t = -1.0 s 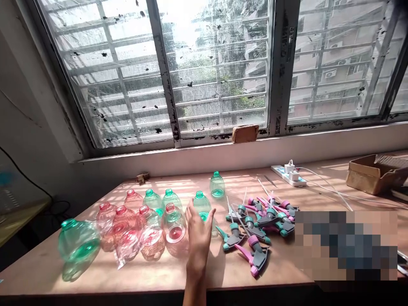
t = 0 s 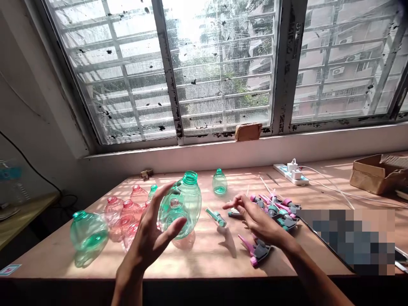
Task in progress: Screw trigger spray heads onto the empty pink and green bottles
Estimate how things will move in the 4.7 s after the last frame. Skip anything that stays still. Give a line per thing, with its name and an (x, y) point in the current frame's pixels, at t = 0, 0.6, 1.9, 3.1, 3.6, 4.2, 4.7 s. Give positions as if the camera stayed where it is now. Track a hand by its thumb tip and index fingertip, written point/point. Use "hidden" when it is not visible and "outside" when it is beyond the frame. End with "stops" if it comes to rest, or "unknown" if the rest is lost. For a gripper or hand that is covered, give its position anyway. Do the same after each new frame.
green plastic bottle: (181, 207) (190, 201) (193, 225) (210, 229) (203, 206) (209, 214) (204, 212)
teal and grey spray head: (221, 221) (220, 241) (317, 195) (271, 236) (265, 207) (271, 201) (272, 204)
left hand: (182, 214)/(175, 185) (195, 217)/(191, 186) (193, 237)/(191, 205) (180, 209)/(190, 194) (190, 227)/(178, 182) (187, 241)/(177, 193) (183, 241)/(174, 194)
right hand: (238, 206)/(229, 210) (218, 263)/(216, 240) (371, 188)/(304, 205) (251, 231)/(240, 219) (244, 216)/(238, 207) (252, 211)/(245, 200) (264, 215)/(250, 205)

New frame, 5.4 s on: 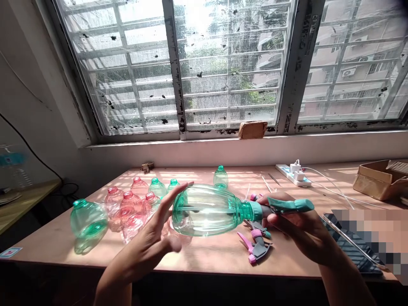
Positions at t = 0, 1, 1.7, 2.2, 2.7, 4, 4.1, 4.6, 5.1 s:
green plastic bottle: (208, 211) (208, 219) (209, 219) (209, 217) (217, 226) (206, 225) (206, 224) (205, 216) (210, 226)
teal and grey spray head: (280, 208) (273, 202) (276, 201) (272, 208) (286, 202) (270, 207) (272, 207) (283, 230) (279, 212)
left hand: (185, 242)/(183, 187) (191, 255)/(177, 183) (186, 249)/(187, 190) (195, 243)/(196, 198) (192, 280)/(181, 185) (190, 244)/(182, 199) (191, 246)/(181, 198) (166, 220)/(180, 190) (194, 255)/(192, 195)
right hand: (266, 219)/(260, 202) (266, 216)/(256, 210) (263, 214)/(255, 207) (255, 224)/(250, 211) (270, 218)/(259, 208) (252, 223)/(248, 215) (253, 221)/(248, 215) (256, 234)/(251, 207) (259, 226)/(250, 222)

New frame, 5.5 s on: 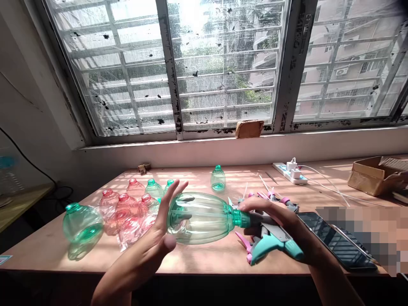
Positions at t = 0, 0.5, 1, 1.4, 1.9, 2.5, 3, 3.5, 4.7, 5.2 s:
green plastic bottle: (202, 218) (203, 212) (200, 222) (208, 232) (233, 242) (211, 207) (200, 194) (197, 188) stops
teal and grey spray head: (273, 236) (275, 221) (277, 238) (303, 266) (320, 230) (241, 192) (196, 170) (193, 168) stops
pink plastic bottle: (174, 214) (174, 214) (174, 214) (174, 214) (174, 214) (174, 214) (174, 214) (174, 219) (192, 204) (195, 212)
teal and grey spray head: hidden hidden hidden hidden hidden hidden hidden (234, 208) (232, 204) (232, 218)
left hand: (173, 240)/(178, 183) (199, 241)/(180, 182) (176, 224)/(183, 187) (192, 276)/(190, 195) (229, 290)/(209, 219) (188, 220)/(174, 180) (186, 211)/(170, 182) (181, 209)/(177, 187) (189, 218)/(187, 186) (191, 222)/(186, 192)
right hand: (251, 237)/(240, 212) (249, 225)/(242, 211) (246, 241)/(236, 216) (258, 252)/(247, 234) (273, 221)/(269, 227) (235, 195)/(235, 198) (195, 176)/(199, 172) (226, 199)/(225, 195) (238, 208)/(227, 200) (250, 260)/(237, 251)

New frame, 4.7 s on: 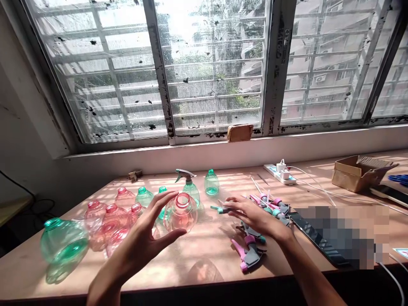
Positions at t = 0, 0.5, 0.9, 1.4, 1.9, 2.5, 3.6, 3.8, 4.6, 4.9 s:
pink plastic bottle: (181, 215) (185, 222) (187, 228) (189, 232) (207, 247) (215, 244) (215, 238) (214, 236) (205, 213) (193, 213)
pink and grey spray head: (250, 255) (244, 253) (285, 213) (295, 212) (247, 229) (252, 218) (264, 218) (260, 212) (256, 206) (250, 206)
teal and grey spray head: (225, 210) (221, 225) stops
left hand: (182, 227)/(179, 194) (184, 231)/(179, 200) (190, 241)/(198, 209) (192, 244)/(202, 210) (218, 285)/(217, 219) (227, 255)/(226, 223) (183, 210)/(177, 197) (193, 219)/(176, 198) (201, 226)/(190, 195) (177, 232)/(171, 193)
right hand: (232, 213)/(221, 206) (245, 266)/(233, 258) (308, 200)/(272, 208) (321, 190)/(283, 206) (265, 202)/(238, 225) (252, 195)/(245, 209) (263, 194)/(256, 209) (259, 190)/(253, 202) (266, 183)/(249, 186) (259, 190)/(248, 184)

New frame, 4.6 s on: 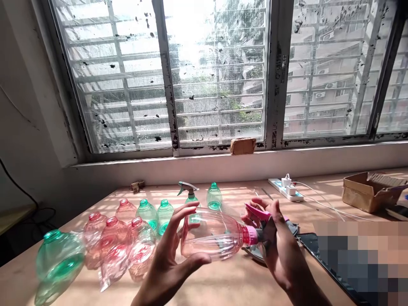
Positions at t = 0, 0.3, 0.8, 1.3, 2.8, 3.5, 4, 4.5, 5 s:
pink plastic bottle: (212, 235) (202, 237) (184, 226) (180, 227) (196, 226) (192, 227) (188, 227) (206, 236) (188, 237)
pink and grey spray head: (263, 227) (257, 228) (236, 222) (240, 224) (240, 219) (242, 237) (235, 235) (258, 230) (234, 223)
left hand: (205, 247)/(194, 211) (180, 252)/(176, 209) (168, 242)/(159, 205) (172, 252)/(161, 210) (180, 233)/(175, 205) (172, 230)/(170, 204) (172, 226)/(171, 203) (194, 243)/(189, 211) (174, 238)/(168, 207)
right hand: (273, 201)/(255, 203) (265, 209)/(254, 201) (242, 223)/(236, 246) (243, 231)/(229, 216) (247, 208)/(228, 208) (238, 219)/(233, 202) (234, 245)/(225, 220) (264, 224)/(248, 228) (242, 232)/(233, 206)

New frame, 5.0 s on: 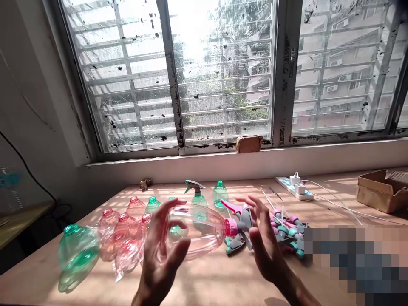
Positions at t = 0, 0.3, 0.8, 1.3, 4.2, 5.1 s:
pink plastic bottle: (196, 231) (200, 232) (212, 247) (212, 243) (186, 231) (186, 231)
pink and grey spray head: (241, 219) (248, 238) (254, 227) (252, 229) (185, 203) (185, 203)
pink plastic bottle: (147, 232) (147, 232) (147, 232) (147, 232) hidden (194, 237)
pink and grey spray head: hidden hidden hidden hidden (266, 220) (296, 233)
left hand: (184, 231)/(177, 202) (184, 210)/(188, 206) (215, 259)/(192, 219) (215, 267)/(211, 220) unknown
right hand: (249, 228)/(240, 203) (257, 257)/(239, 225) (259, 208)/(254, 242) (248, 212)/(246, 232) (257, 218)/(256, 218) (292, 210)/(289, 212)

